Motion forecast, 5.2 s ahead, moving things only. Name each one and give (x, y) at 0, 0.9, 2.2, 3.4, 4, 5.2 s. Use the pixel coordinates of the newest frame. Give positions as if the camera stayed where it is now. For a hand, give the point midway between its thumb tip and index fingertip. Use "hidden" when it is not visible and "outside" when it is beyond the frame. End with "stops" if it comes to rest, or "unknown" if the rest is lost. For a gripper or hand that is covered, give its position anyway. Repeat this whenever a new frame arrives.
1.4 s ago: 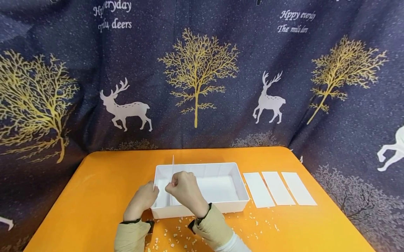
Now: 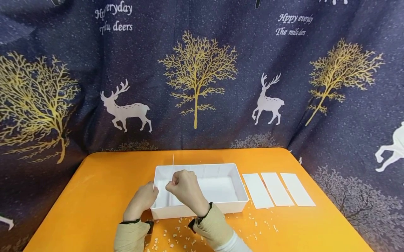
white plastic divider panel: (172, 177) (173, 176) (175, 175) (178, 174) (180, 173) (186, 172)
right hand: (174, 188) (174, 188) (175, 186) (178, 185) (180, 184) (187, 181)

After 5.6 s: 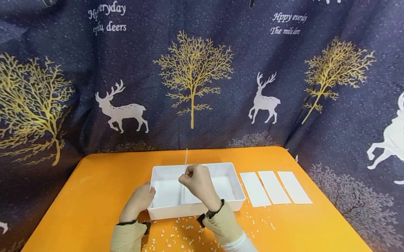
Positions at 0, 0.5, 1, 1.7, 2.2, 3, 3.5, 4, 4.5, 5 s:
white plastic divider panel: (186, 172) (187, 171) (190, 171) (193, 170) (196, 170) (203, 172) (207, 171) (213, 171) (216, 171) (218, 172)
right hand: (186, 181) (188, 181) (191, 180) (194, 179) (197, 179) (204, 179) (209, 178) (215, 178) (217, 178) (220, 178)

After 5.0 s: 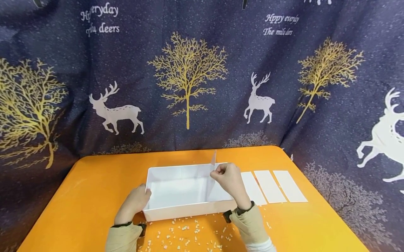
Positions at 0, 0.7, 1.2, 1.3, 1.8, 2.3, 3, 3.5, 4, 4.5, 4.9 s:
white plastic divider panel: (213, 172) (216, 171) (221, 171) (221, 171) (224, 171) (226, 171) (230, 173) (233, 173) (235, 174) (237, 173) (239, 174)
right hand: (215, 178) (219, 177) (223, 176) (224, 176) (228, 176) (231, 177) (236, 177) (239, 177) (241, 176) (244, 177) (246, 177)

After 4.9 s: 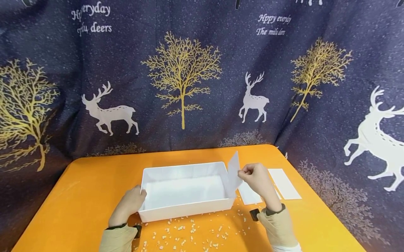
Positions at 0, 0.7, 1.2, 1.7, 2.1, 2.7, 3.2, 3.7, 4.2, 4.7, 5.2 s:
white plastic divider panel: (234, 173) (242, 173) (242, 173) (244, 174) (245, 175) (246, 181) (248, 186) (251, 190) (253, 194) (256, 198) (258, 203)
right hand: (241, 176) (249, 175) (249, 175) (251, 176) (254, 178) (257, 184) (260, 190) (263, 196) (267, 201) (269, 205) (274, 212)

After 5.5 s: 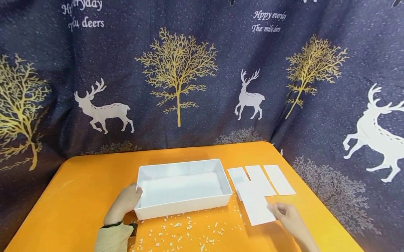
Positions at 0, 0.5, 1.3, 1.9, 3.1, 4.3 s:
white plastic divider panel: (255, 202) (258, 208) (260, 215) (263, 220) (266, 225) (265, 225)
right hand: (271, 212) (273, 219) (276, 226) (279, 231) (282, 237) (283, 236)

